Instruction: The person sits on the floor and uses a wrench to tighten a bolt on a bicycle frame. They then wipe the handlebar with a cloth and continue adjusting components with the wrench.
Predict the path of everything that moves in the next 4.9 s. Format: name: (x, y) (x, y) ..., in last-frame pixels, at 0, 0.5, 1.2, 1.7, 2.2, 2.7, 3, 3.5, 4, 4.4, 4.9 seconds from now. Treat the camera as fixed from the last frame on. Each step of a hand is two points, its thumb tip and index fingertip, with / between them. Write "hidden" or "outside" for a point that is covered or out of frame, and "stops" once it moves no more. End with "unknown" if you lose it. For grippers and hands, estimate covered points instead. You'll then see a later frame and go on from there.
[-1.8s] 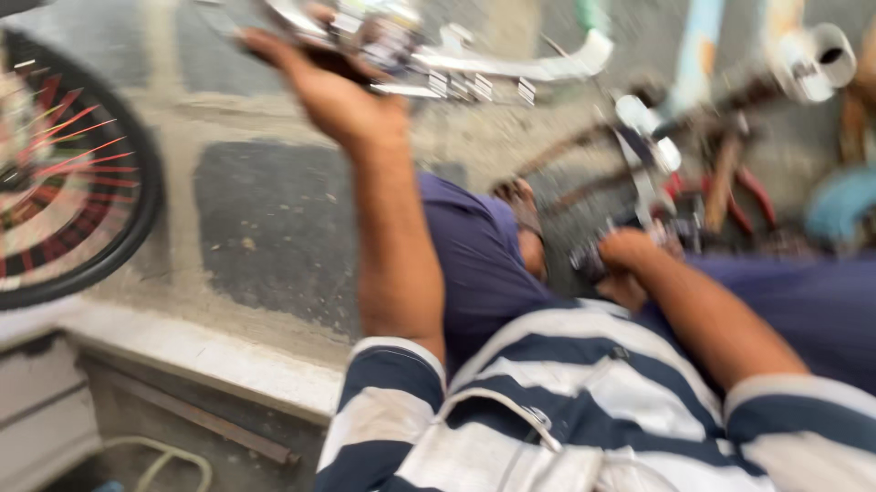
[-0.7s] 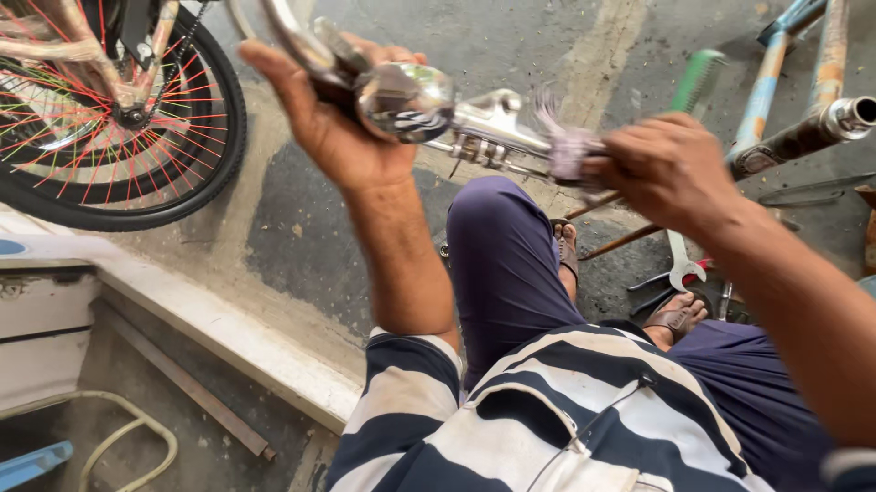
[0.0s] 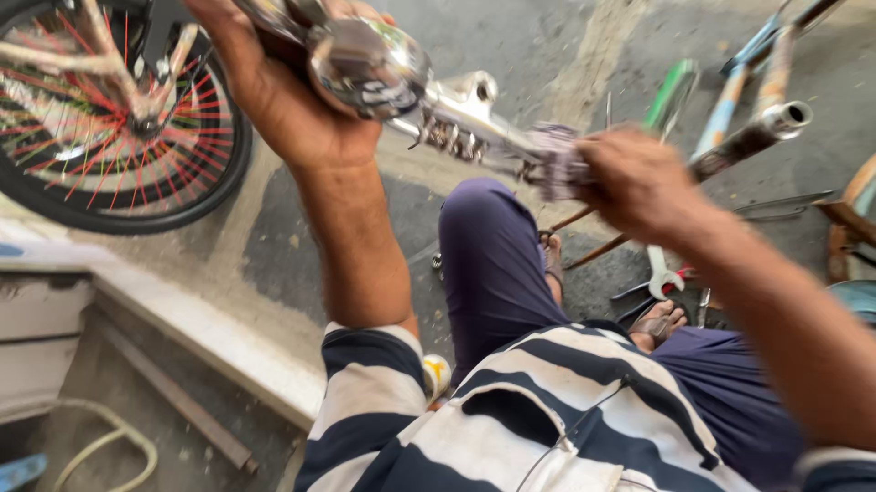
chrome bicycle handlebar with green grips and bell: (458, 120) (467, 120) (407, 115) (466, 131) (495, 105) (498, 112) (502, 121) (497, 122) (502, 125) (513, 125) (511, 133)
purple patterned cloth: (557, 160) (496, 144) (762, 129) (509, 158) (539, 110) (544, 126) (626, 121) (563, 114) (519, 243) (499, 190) (576, 256)
left hand: (191, 11)/outside (379, 89)/(413, 46) (315, 66)/(342, 70) (405, 46)/(424, 68) (446, 71)/(489, 70) (449, 82)/(491, 88) (450, 84)/(490, 90) (450, 91)/(490, 96) (461, 102)/(495, 100) (479, 109)/(502, 102) (487, 130)/(504, 118)
right hand: (565, 180)/(566, 152) (489, 171)/(507, 144) (683, 213)/(668, 183) (536, 142)/(515, 142) (541, 123)/(552, 135) (541, 140)/(565, 147) (624, 119)/(614, 137) (589, 125)/(585, 142) (533, 240)/(519, 228) (519, 178)/(511, 152) (600, 242)/(587, 229)

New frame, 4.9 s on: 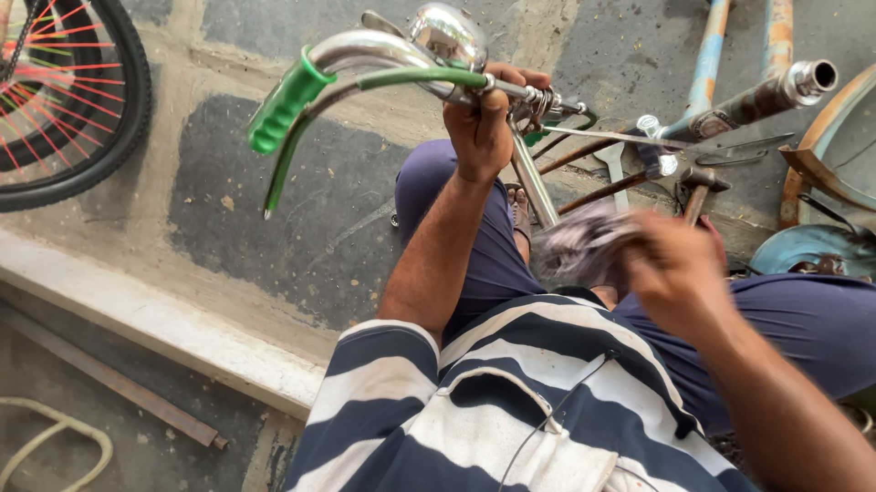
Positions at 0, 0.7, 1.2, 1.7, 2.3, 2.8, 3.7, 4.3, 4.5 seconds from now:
chrome bicycle handlebar with green grips and bell: (523, 101) (522, 106) (512, 98) (510, 96) (495, 106) (506, 112) (550, 97) (536, 102) (581, 119)
purple patterned cloth: (589, 243) (618, 217) (730, 194) (540, 95) (541, 122) (547, 143) (578, 129) outside (596, 49)
left hand: (496, 98)/(516, 81) (494, 102)/(512, 88) (472, 106)/(500, 79) (470, 99)/(505, 72) (408, 84)/(477, 79) (422, 74)/(497, 86) (465, 63)/(538, 35) (550, 69)/(543, 8) (587, 98)/(585, 37)
right hand: (617, 229)/(603, 213) (648, 222)/(657, 224) (744, 207)/(733, 204) (587, 109)/(588, 82) (568, 133)/(570, 122) (582, 121)/(555, 113) (587, 144)/(576, 98) (798, 54)/(791, 34) (638, 81)/(635, 53)

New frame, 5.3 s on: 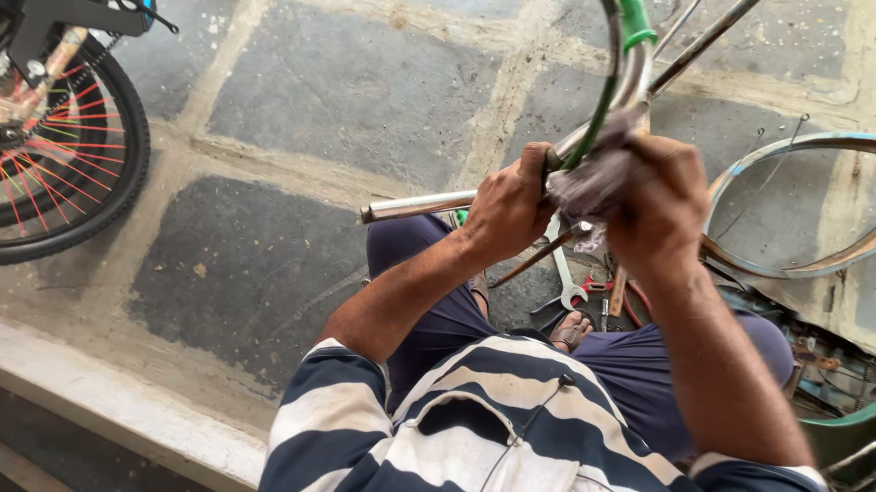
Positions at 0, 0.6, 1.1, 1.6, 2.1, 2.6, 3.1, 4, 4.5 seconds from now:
chrome bicycle handlebar with green grips and bell: (558, 184) (570, 185) (578, 219) (569, 233) (551, 211) (559, 216) (559, 211) (524, 198) (520, 211)
purple patterned cloth: (595, 175) (622, 172) (643, 129) (592, 207) (614, 123) (599, 99) (617, 147) hidden hidden
left hand: (557, 190)/(550, 160) (558, 203)/(556, 166) (561, 235)/(563, 201) (548, 240)/(546, 218) (548, 216)/(548, 186) (562, 222)/(557, 187) (556, 209)/(550, 187) (571, 66)/(591, 7) (554, 51)/(574, 30)
right hand: (607, 183)/(603, 166) (649, 183)/(642, 160) (618, 158)/(607, 133) (588, 238)/(583, 217) (601, 210)/(601, 183) (601, 162)/(637, 107) (596, 207)/(584, 192) (501, 203)/(504, 169) (485, 204)/(497, 190)

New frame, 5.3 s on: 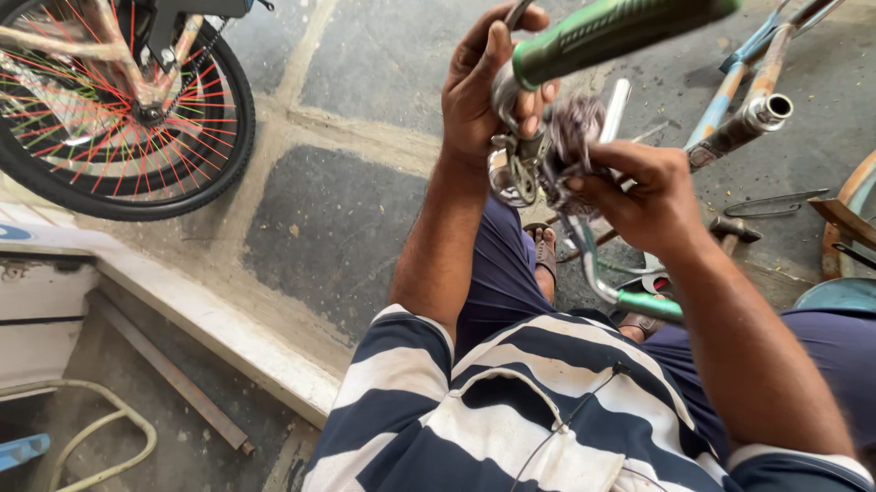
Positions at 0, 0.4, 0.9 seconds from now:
purple patterned cloth: (572, 144) (564, 121) (551, 153)
left hand: (487, 30)/(541, 15) (471, 36)/(513, 15) (457, 47)/(495, 29)
right hand: (568, 179)/(567, 151) (551, 150)/(553, 136) (561, 168)/(553, 142)

